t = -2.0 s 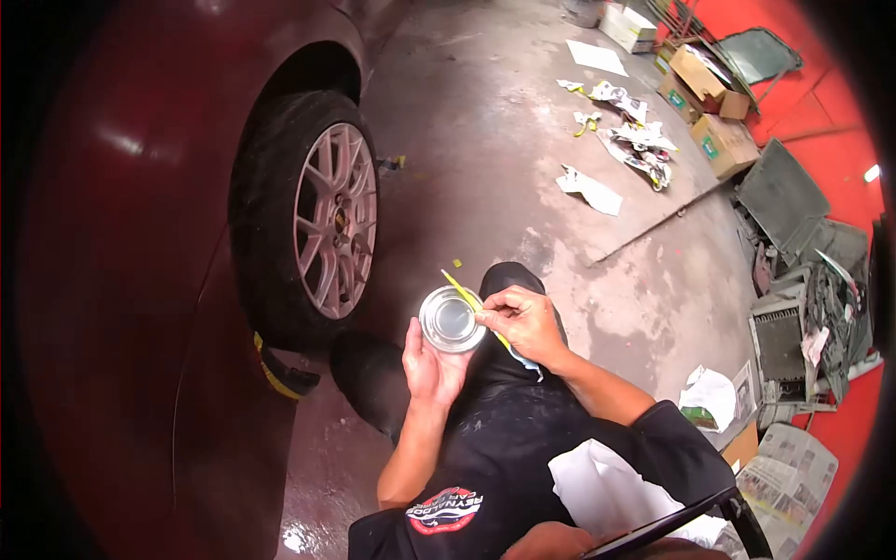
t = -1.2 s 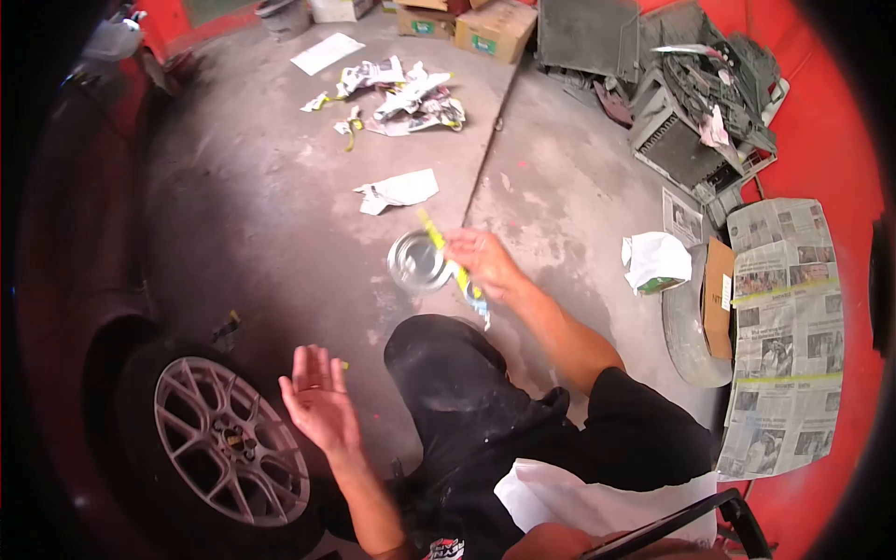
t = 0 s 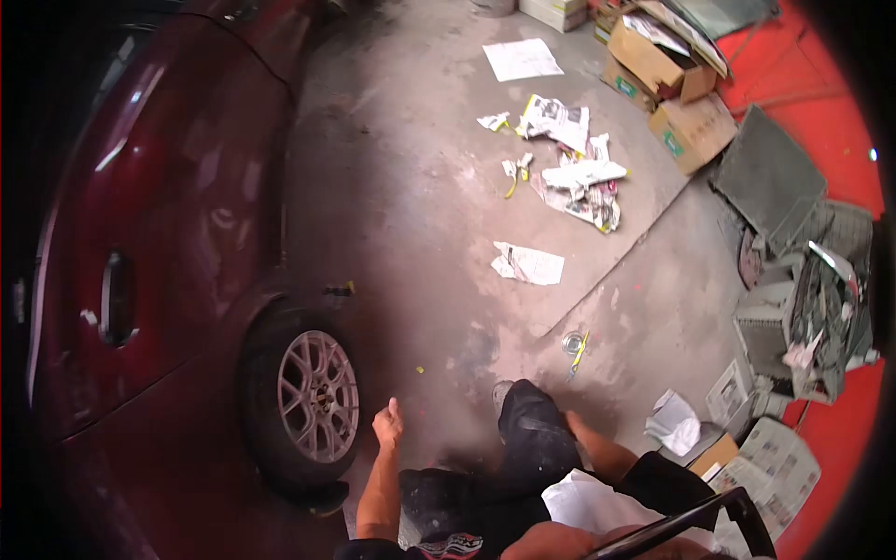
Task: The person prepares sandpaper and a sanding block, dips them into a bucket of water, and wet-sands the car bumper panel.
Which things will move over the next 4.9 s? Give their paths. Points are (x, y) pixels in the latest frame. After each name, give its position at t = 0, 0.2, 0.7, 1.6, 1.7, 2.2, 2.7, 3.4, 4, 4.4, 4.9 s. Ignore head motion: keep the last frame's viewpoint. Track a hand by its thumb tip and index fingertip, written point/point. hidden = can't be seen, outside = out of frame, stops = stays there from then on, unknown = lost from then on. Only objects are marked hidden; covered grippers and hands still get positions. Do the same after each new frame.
left hand: (395, 398)/(400, 415) (406, 450)/(395, 465) (393, 338)/(393, 330) unknown
right hand: (559, 412)/(556, 418) (576, 416)/(576, 416) (604, 227)/(608, 230) unknown

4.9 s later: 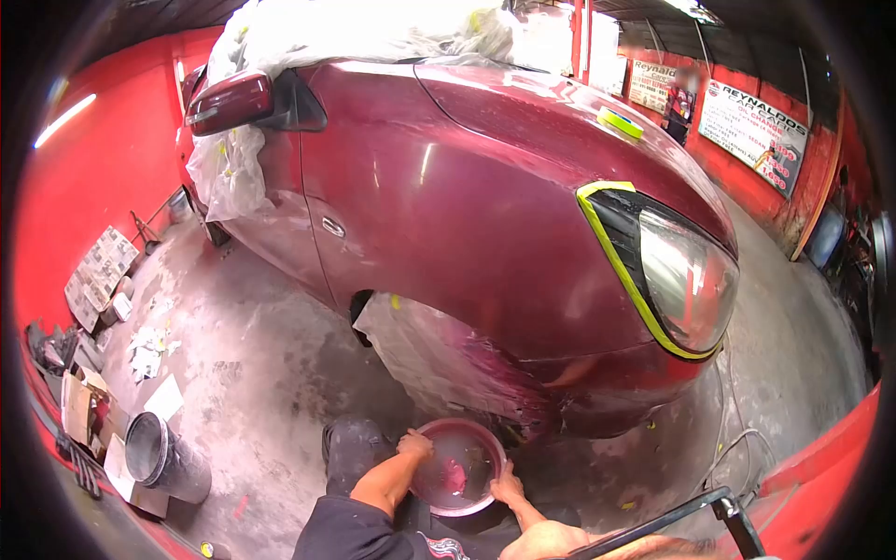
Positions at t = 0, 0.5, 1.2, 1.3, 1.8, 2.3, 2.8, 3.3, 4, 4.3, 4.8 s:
pink plastic bucket: (456, 468) (482, 479) (484, 480) (485, 480) (488, 480) (487, 481) (494, 478) (494, 473) stops
left hand: (430, 443)/(406, 426) (448, 471)/(442, 445) (512, 376)/(497, 378) (528, 302)/(524, 294) (578, 206)/(576, 169) (581, 271)/(586, 231) (586, 317)/(591, 276) (560, 349)/(563, 308) (454, 445)/(454, 419) (468, 452)/(468, 425) (472, 459)/(475, 431)
right hand: (494, 478)/(512, 458) (524, 483)/(539, 463) stops

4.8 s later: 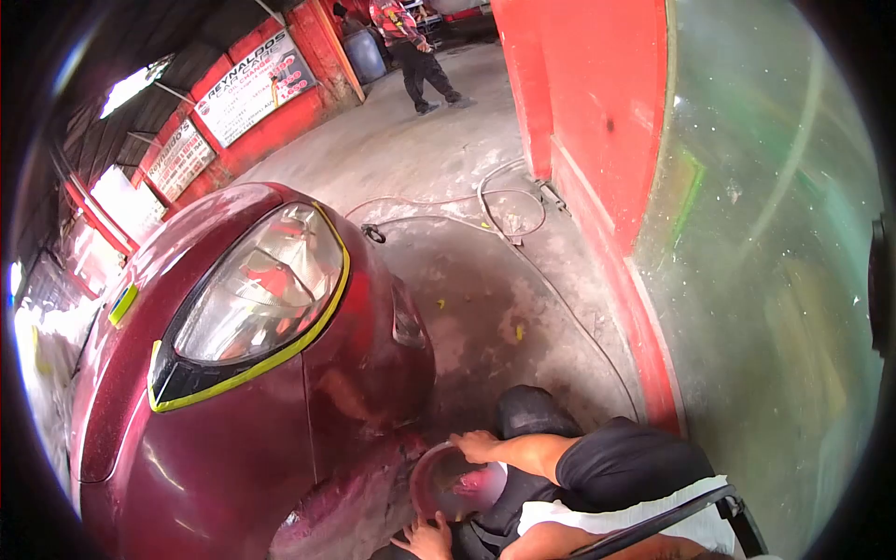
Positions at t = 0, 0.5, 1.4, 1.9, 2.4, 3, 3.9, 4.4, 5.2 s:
left hand: (436, 512)/(407, 507) (441, 514)/(413, 506) (441, 513)/(413, 506) (435, 513)/(422, 512) (444, 513)/(417, 509) (446, 518)/(420, 515) (438, 520)/(421, 519) stops

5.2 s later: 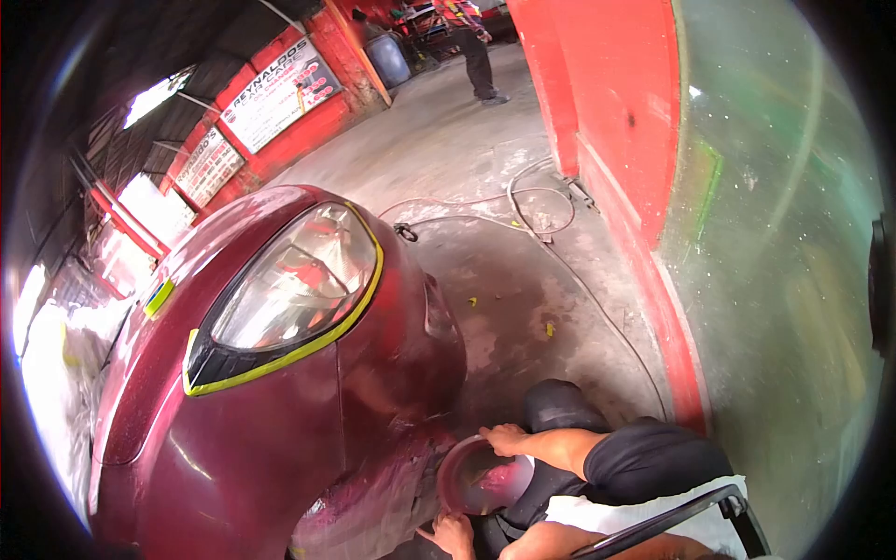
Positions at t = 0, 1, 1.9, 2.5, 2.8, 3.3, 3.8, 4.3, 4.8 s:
gray sandpaper with yellow backing: hidden hidden hidden hidden hidden hidden (496, 477) (472, 475) (475, 452)
left hand: (459, 511)/(453, 512) (452, 511)/(446, 513) (490, 481)/(477, 474) (513, 496)/(512, 493) (498, 481)/(496, 485) (518, 478)/(518, 480) (491, 482)/(492, 462) (467, 469)/(460, 465) (469, 461)/(460, 454)
right hand: (500, 443)/(486, 433) (488, 442)/(482, 430) (494, 438)/(487, 429) (497, 441)/(488, 432) (495, 441)/(486, 432) (499, 442)/(487, 432) (494, 438)/(488, 430) (477, 441)/(476, 424) (481, 439)/(480, 430)

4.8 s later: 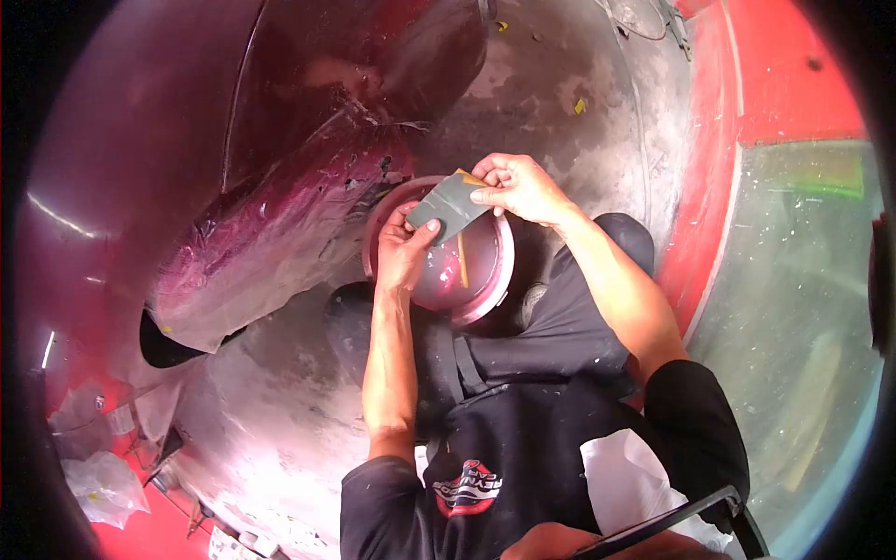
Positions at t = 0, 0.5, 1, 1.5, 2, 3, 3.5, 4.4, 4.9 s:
gray sandpaper with yellow backing: (449, 207) (457, 192) (472, 188) (461, 208) (459, 204) (446, 226) (428, 233) hidden hidden
left hand: (435, 217)/(423, 200) (433, 209)/(425, 200) (471, 233)/(472, 227) (459, 215)/(456, 226) (431, 201)/(435, 192) (436, 209)/(436, 209) (442, 234)/(444, 234) (387, 216)/(371, 211) (387, 217)/(369, 210)
right hand: (471, 192)/(471, 175) (485, 170)/(478, 155) (489, 162)/(478, 152) (463, 190)/(453, 186) (482, 185)/(458, 168) (456, 217)/(452, 216) (438, 236)/(424, 225) (440, 281)/(442, 280) (423, 243)/(432, 244)

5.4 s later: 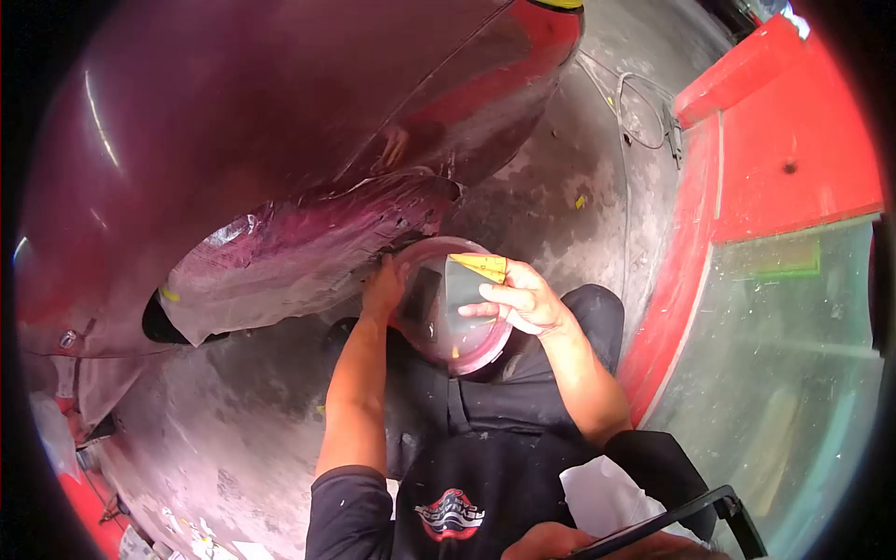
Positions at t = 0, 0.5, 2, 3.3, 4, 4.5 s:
gray sandpaper with yellow backing: (473, 283) (441, 292) (586, 68) (557, 73) (550, 90) hidden
right hand: (485, 281)/(460, 254) (447, 296)/(441, 286) (532, 48)/(557, 21) (482, 52)/(516, 9) (485, 55)/(525, 23) (592, 31)/(601, 19)

